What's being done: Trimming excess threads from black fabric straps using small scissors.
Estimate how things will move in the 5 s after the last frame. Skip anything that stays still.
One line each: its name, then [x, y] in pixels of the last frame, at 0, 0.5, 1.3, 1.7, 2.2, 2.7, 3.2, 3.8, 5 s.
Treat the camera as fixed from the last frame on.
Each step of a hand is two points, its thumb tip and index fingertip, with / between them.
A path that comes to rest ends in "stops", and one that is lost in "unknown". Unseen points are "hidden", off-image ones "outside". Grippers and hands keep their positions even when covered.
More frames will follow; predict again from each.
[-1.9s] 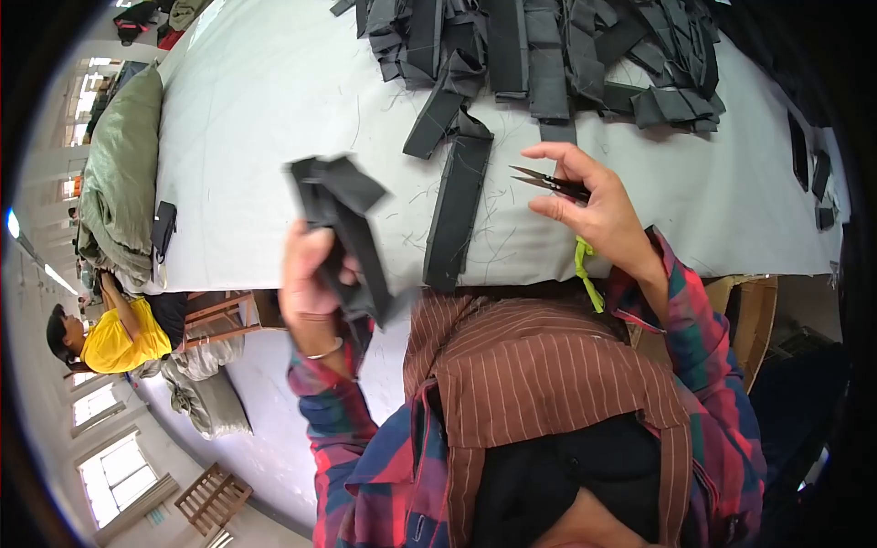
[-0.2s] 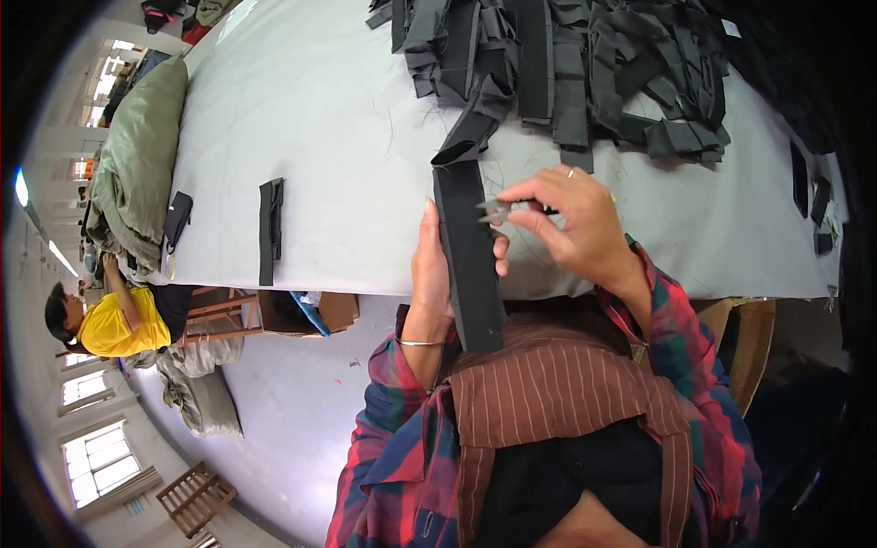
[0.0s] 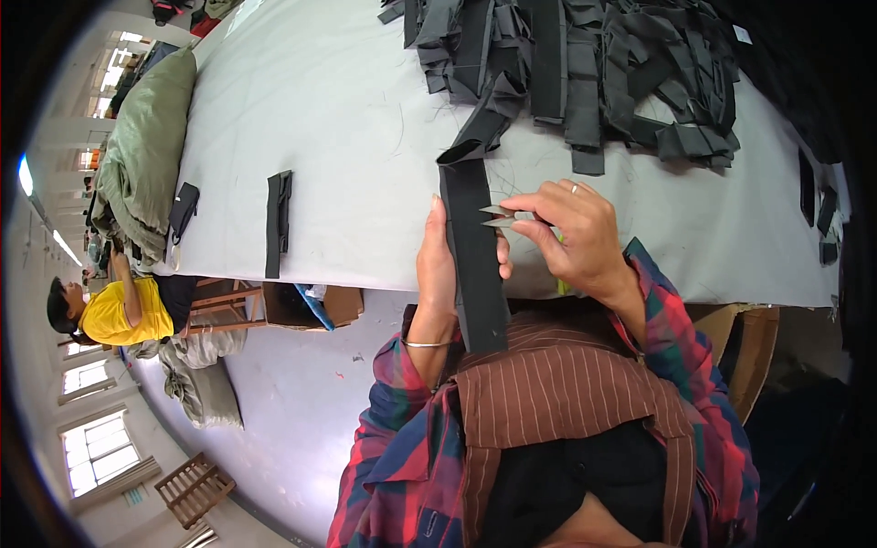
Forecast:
small black thread snips with yellow-green ribbon: [521, 216] [536, 165] [493, 203] [544, 179] [500, 223] [494, 214] [532, 157] [528, 180] [480, 226]
black fabric strap: [473, 249] [484, 258] [395, 164] [424, 177] [440, 194] [441, 191] [470, 216] [446, 217] [460, 214]
left hand: [422, 198]/[493, 211] [454, 205]/[508, 235] [451, 206]/[436, 149] [487, 249]/[471, 189] [455, 234]/[461, 204] [454, 224]/[463, 204] [475, 237]/[469, 213] [444, 229]/[445, 227] [465, 248]/[457, 235]
right hand: [517, 225]/[515, 207] [506, 201]/[516, 134] [468, 231]/[475, 224] [528, 175]/[505, 167] [489, 237]/[478, 201] [485, 230]/[469, 201] [501, 177]/[501, 180] [501, 191]/[502, 169] [488, 232]/[490, 219]

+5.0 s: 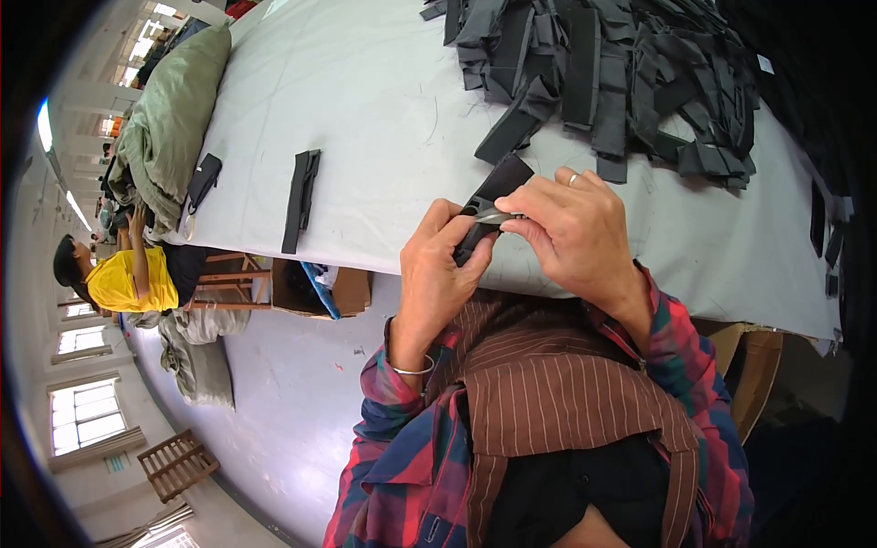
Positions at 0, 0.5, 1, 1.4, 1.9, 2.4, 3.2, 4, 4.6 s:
small black thread snips with yellow-green ribbon: [508, 215] [512, 216] [567, 173] [559, 177] [568, 183] [550, 199] [543, 261] [561, 228] [560, 242]
black fabric strap: [486, 205] [480, 206] [470, 208] [477, 209] [476, 214] [433, 172] [473, 182] [476, 189] [485, 189]
left hand: [489, 238]/[483, 224] [481, 238]/[472, 225] [472, 237]/[463, 223] [478, 239]/[470, 225] [475, 240]/[468, 226] [435, 219]/[432, 204] [497, 219]/[492, 198] [499, 227]/[492, 199] [507, 235]/[500, 204]
right hand: [515, 221]/[518, 208] [511, 228]/[518, 211] [550, 183]/[555, 164] [540, 180]/[541, 165] [550, 182]/[548, 170] [541, 209]/[541, 185] [528, 268]/[525, 256] [552, 243]/[552, 221] [556, 255]/[558, 238]

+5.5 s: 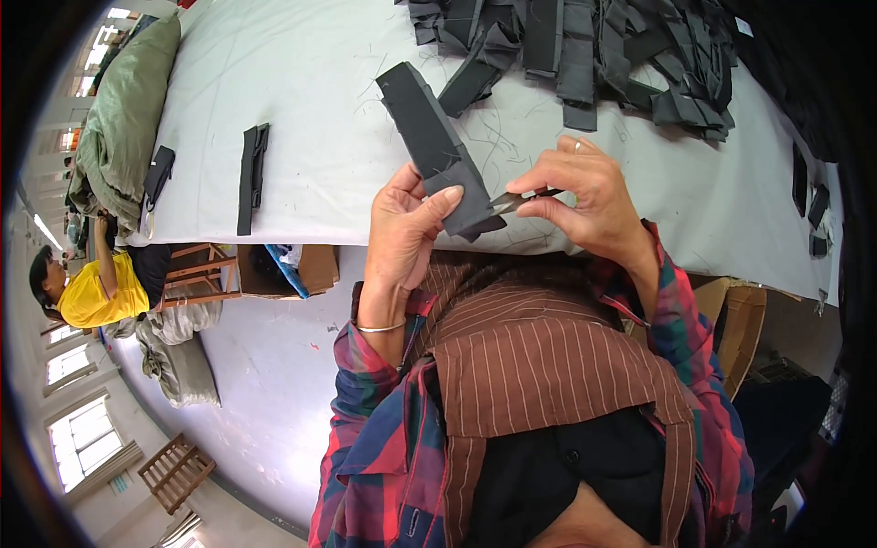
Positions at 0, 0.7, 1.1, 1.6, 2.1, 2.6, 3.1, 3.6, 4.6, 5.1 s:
small black thread snips with yellow-green ribbon: [528, 197] [561, 209] [513, 172] [542, 152] [516, 152] [514, 151] [512, 160] [510, 156] [500, 138] [506, 208]
black fabric strap: [438, 148] [472, 151] [483, 243] [473, 239] [477, 237] [476, 235] [476, 234] [476, 233] [478, 232] [464, 234]
left hand: [459, 190]/[451, 157] [453, 209]/[423, 155] [467, 178]/[488, 162] [452, 174]/[467, 166] [454, 170]/[468, 163] [456, 169]/[466, 154] [458, 171]/[466, 147] [458, 170]/[465, 145] [438, 166]/[474, 164] [428, 164]/[454, 164]
right hand: [522, 214]/[522, 192] [524, 198]/[512, 188] [491, 179]/[476, 165] [511, 171]/[508, 142] [509, 164]/[510, 145] [506, 163]/[507, 143] [504, 168]/[503, 148] [503, 167]/[504, 149] [482, 148]/[485, 141] [505, 217]/[505, 198]

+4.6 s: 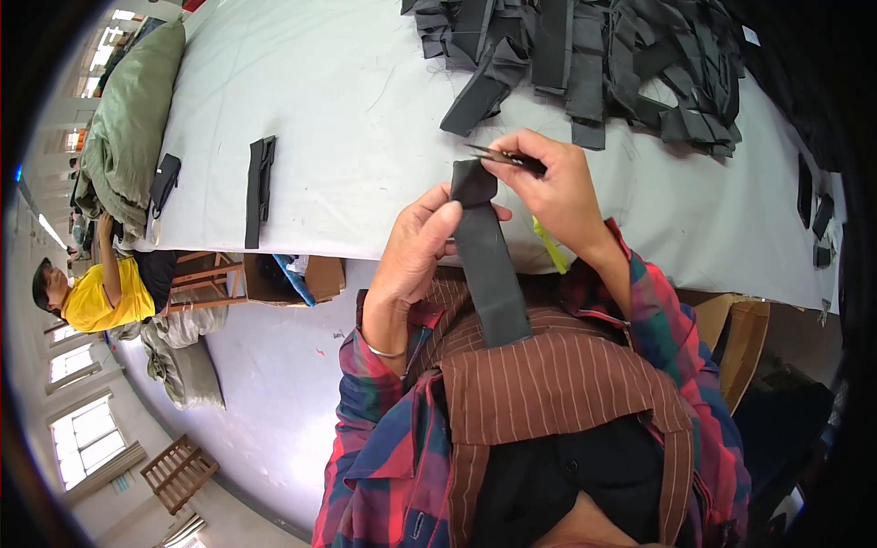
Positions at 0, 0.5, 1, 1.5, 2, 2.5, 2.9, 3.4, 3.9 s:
small black thread snips with yellow-green ribbon: [508, 159] [513, 230] [501, 237] [498, 223] [523, 159] [528, 159] [520, 149] [499, 216] [514, 207]
black fabric strap: [485, 253] [471, 255] [474, 256] [476, 257] [500, 241] [500, 239] [496, 242] [482, 237] [480, 239]
left hand: [446, 188]/[482, 184] [436, 185]/[462, 184] [438, 185]/[460, 185] [441, 183]/[462, 186] [492, 216]/[458, 188] [442, 198]/[454, 208] [443, 173]/[449, 157] [445, 170]/[448, 184] [448, 182]/[452, 186]
right hand: [491, 169]/[493, 162] [511, 239]/[512, 220] [498, 247]/[500, 226] [487, 237]/[494, 208] [494, 170]/[511, 174] [495, 171]/[518, 177] [489, 168]/[485, 163] [494, 226]/[505, 209] [496, 215]/[502, 189]

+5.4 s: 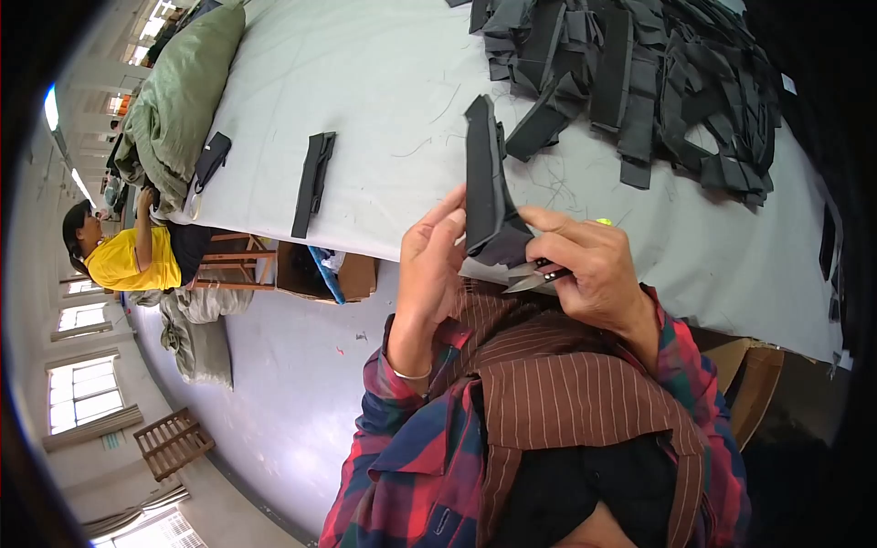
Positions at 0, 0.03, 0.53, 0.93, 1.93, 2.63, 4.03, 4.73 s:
small black thread snips with yellow-green ribbon: [540, 274] [539, 275] [537, 284] [545, 284] [546, 218] [555, 222] [523, 215] [572, 205]
black fabric strap: [489, 189] [488, 189] [463, 198] [469, 204] [467, 206] [470, 205] [473, 208] [484, 216]
left hand: [459, 217]/[475, 186] [456, 213]/[472, 186] [455, 189]/[456, 182] [452, 199]/[474, 183] [448, 196]/[461, 191] [482, 228]/[471, 196] [498, 239]/[477, 198] [466, 209]/[455, 194]
right hand: [554, 266]/[545, 259] [555, 265]/[544, 259] [560, 274]/[549, 272] [564, 273]/[545, 264] [548, 230]/[549, 212] [556, 227]/[557, 216] [537, 225]/[532, 216] [567, 211]/[559, 194]

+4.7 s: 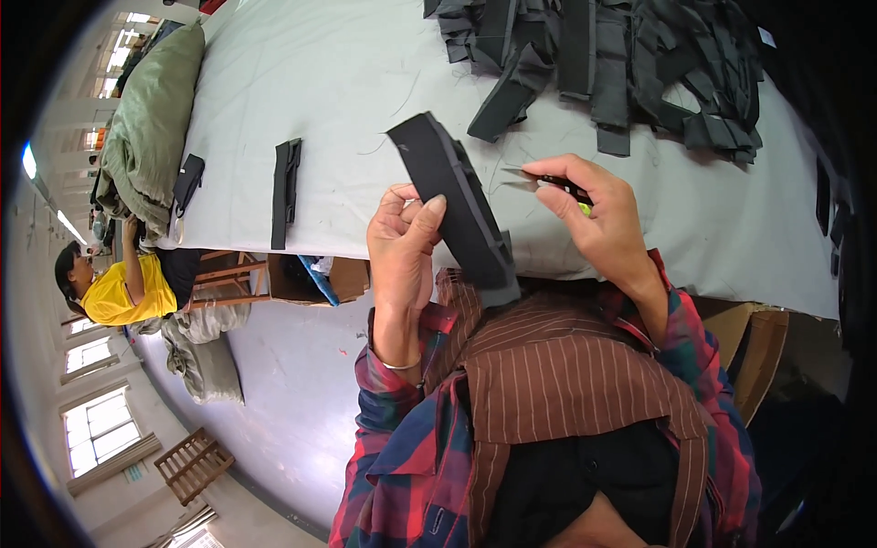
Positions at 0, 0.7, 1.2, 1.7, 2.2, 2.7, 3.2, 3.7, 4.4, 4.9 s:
small black thread snips with yellow-green ribbon: [547, 184] [523, 176] [524, 178] [507, 188] [522, 157] [525, 158] [529, 162] [539, 159] [548, 174] [510, 233]
black fabric strap: [456, 205] [485, 226] [487, 230] [494, 231] [495, 243] [484, 238] [486, 226] [485, 218] [463, 229] [463, 229]
left hand: [436, 201]/[423, 187] [468, 210]/[451, 195] [471, 212]/[455, 200] [483, 215]/[456, 172] [491, 227]/[474, 173] [480, 232]/[478, 177] [478, 230]/[479, 181] [473, 228]/[487, 185] [448, 219]/[463, 212] [447, 216]/[464, 216]
right hand: [542, 190]/[532, 174] [520, 187]/[524, 168] [521, 187]/[524, 169] [506, 194]/[507, 174] [519, 166]/[519, 148] [526, 162]/[524, 148] [531, 166]/[533, 157] [529, 173]/[532, 159] [535, 174]/[535, 166] [509, 246]/[506, 229]

